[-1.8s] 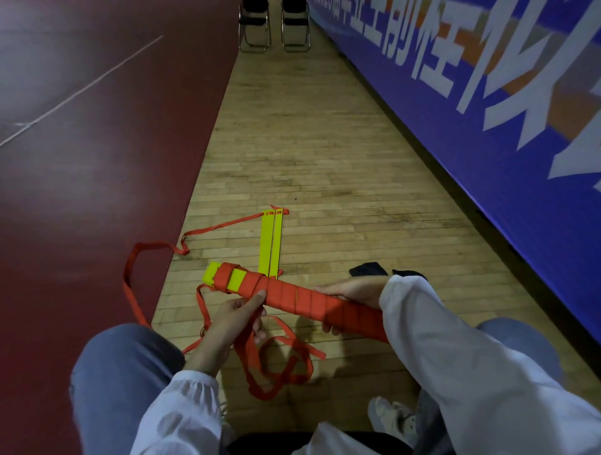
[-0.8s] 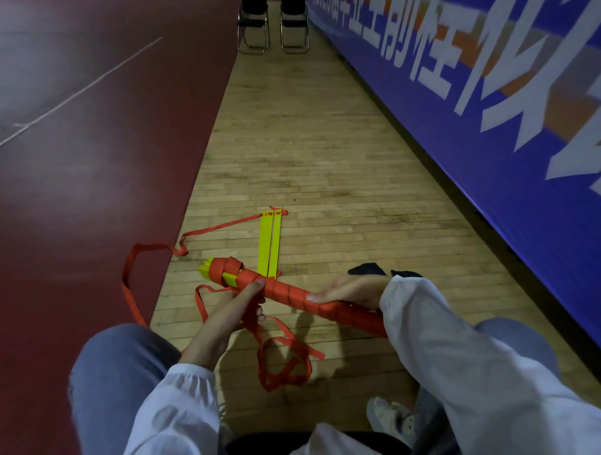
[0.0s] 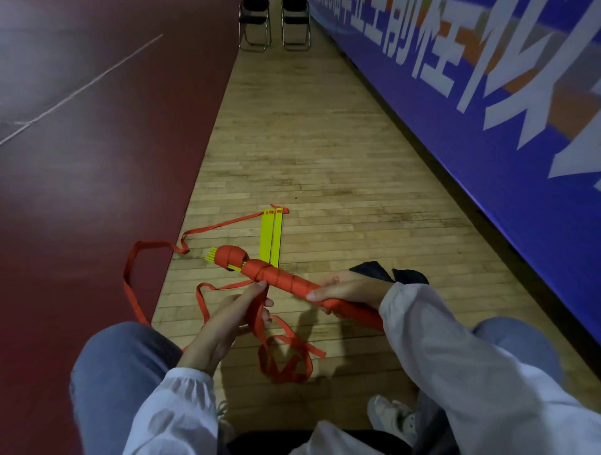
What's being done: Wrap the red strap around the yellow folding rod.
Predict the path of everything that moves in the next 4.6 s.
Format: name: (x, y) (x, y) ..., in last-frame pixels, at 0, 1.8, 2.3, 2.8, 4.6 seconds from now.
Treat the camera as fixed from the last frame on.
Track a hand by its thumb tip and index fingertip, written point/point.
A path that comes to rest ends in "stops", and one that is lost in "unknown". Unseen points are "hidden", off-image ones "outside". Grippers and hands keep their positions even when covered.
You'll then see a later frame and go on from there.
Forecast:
yellow folding rod with red strap: (329, 300) (331, 307) (332, 315) (329, 314) (332, 302)
left hand: (265, 281)/(274, 303) (273, 286)/(271, 307) (276, 281)/(275, 306) (269, 275)/(275, 308) (261, 267)/(279, 291)
right hand: (303, 299)/(312, 304) (314, 288)/(314, 308) (306, 300)/(315, 320) (303, 294)/(299, 308) (302, 294)/(304, 295)

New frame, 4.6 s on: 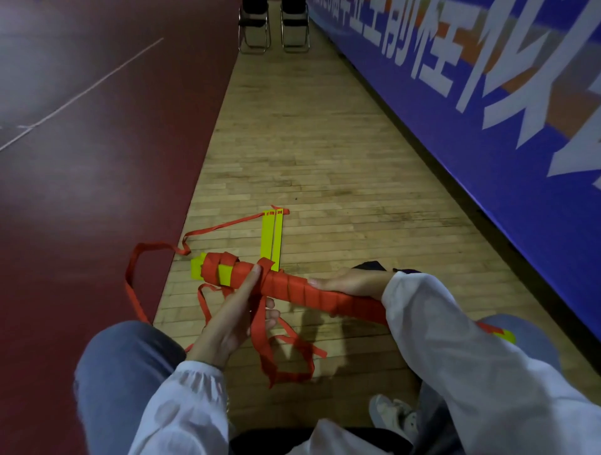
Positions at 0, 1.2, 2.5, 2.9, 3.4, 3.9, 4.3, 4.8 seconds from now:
yellow folding rod with red strap: (331, 299) (328, 307) (331, 301) (331, 307) (328, 312) (329, 308) stops
left hand: (261, 265)/(278, 290) (271, 282)/(280, 290) (268, 276)/(279, 287) (267, 270)/(287, 286) (269, 284)/(279, 295) (270, 277)/(285, 283) (274, 288)/(281, 298) (273, 290)/(278, 295)
right hand: (301, 291)/(303, 293) (307, 298)/(317, 311) (302, 279)/(299, 289) (305, 292)/(319, 303) (306, 290)/(316, 317) (310, 291)/(320, 307) (303, 302)/(321, 308) (307, 304)/(319, 310)

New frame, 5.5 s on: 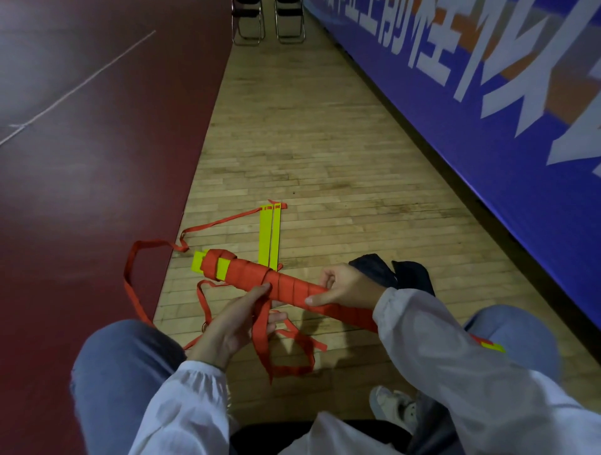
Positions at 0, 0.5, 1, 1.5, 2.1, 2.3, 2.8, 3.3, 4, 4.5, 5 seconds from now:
yellow folding rod with red strap: (327, 302) (325, 308) (320, 313) (321, 298) (326, 300) (326, 301) (324, 303) (326, 303) (326, 310) (323, 312) (325, 304)
left hand: (272, 283)/(284, 293) (275, 280)/(278, 295) (267, 285)/(269, 300) (267, 275)/(277, 297) (275, 286)/(281, 300) (277, 289)/(280, 302) (276, 295)/(281, 305) (278, 290)/(284, 303) (276, 286)/(281, 301) (275, 288)/(283, 302) (278, 289)/(285, 306)
right hand: (304, 301)/(320, 291) (300, 311)/(315, 298) (299, 296)/(308, 320) (298, 289)/(310, 301) (301, 304)/(316, 296) (304, 307)/(317, 299) (305, 292)/(318, 305) (301, 300)/(320, 295) (298, 294)/(314, 299) (300, 299)/(310, 320) (300, 300)/(311, 303)

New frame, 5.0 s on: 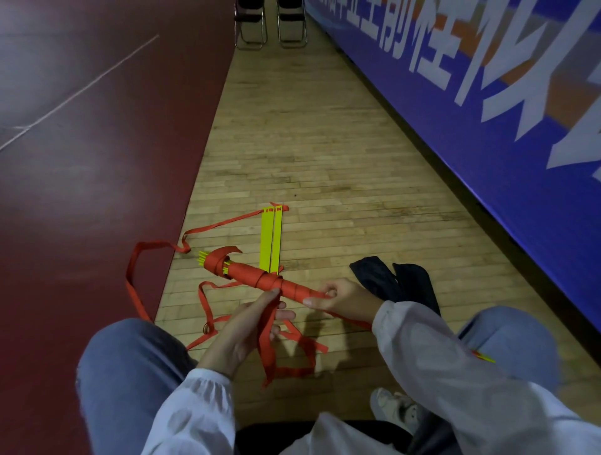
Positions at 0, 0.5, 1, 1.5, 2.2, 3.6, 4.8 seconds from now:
left hand: (281, 289)/(287, 306) (279, 291)/(284, 309) (279, 292)/(284, 307) (285, 279)/(295, 302) (289, 286)/(291, 310) (293, 297)/(296, 309) (292, 290)/(295, 313)
right hand: (302, 300)/(313, 303) (301, 308)/(314, 304) (307, 293)/(320, 307) (301, 308)/(318, 296) (305, 301)/(308, 325) (306, 296)/(319, 308) (304, 312)/(316, 303)

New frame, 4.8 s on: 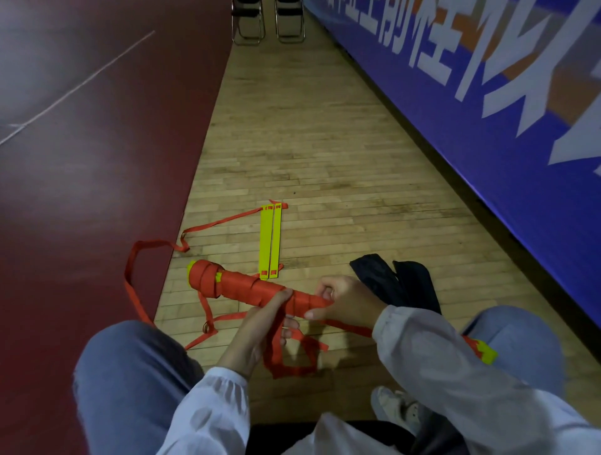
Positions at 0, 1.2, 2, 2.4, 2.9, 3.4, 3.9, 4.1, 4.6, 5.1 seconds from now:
left hand: (292, 291)/(295, 314) (295, 294)/(298, 316) (290, 306)/(294, 323) (289, 305)/(298, 319) (295, 298)/(303, 316) (297, 294)/(306, 315) (295, 300)/(304, 318) (294, 298)/(304, 319) (297, 295)/(304, 313) (299, 302)/(304, 315)
right hand: (304, 313)/(316, 303) (304, 303)/(321, 309) (309, 309)/(320, 319) (308, 307)/(315, 310) (308, 313)/(319, 304) (307, 322)/(318, 306) (306, 302)/(313, 327) (305, 303)/(316, 328) (304, 302)/(317, 312) (305, 307)/(318, 307)

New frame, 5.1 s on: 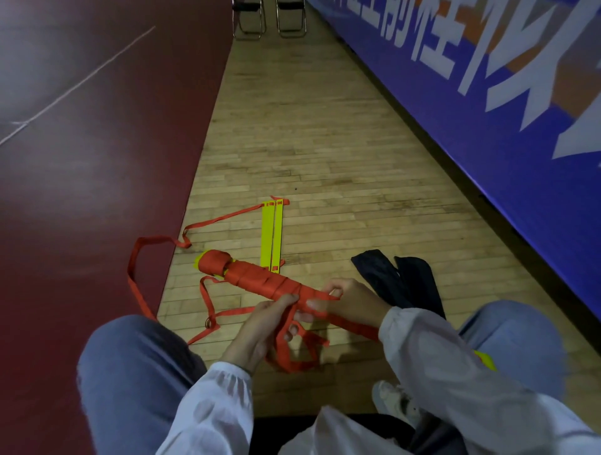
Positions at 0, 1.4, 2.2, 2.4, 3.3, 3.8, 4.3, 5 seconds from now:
yellow folding rod with red strap: (327, 307) (326, 311) (322, 314) (322, 309) (316, 316) (315, 310) (314, 314) (316, 317)
right hand: (306, 302)/(318, 301) (305, 314)/(316, 304) (310, 299)/(316, 319) (303, 296)/(315, 314) (306, 304)/(312, 315) (303, 306)/(311, 301) (299, 319)/(310, 306) (301, 304)/(305, 316)

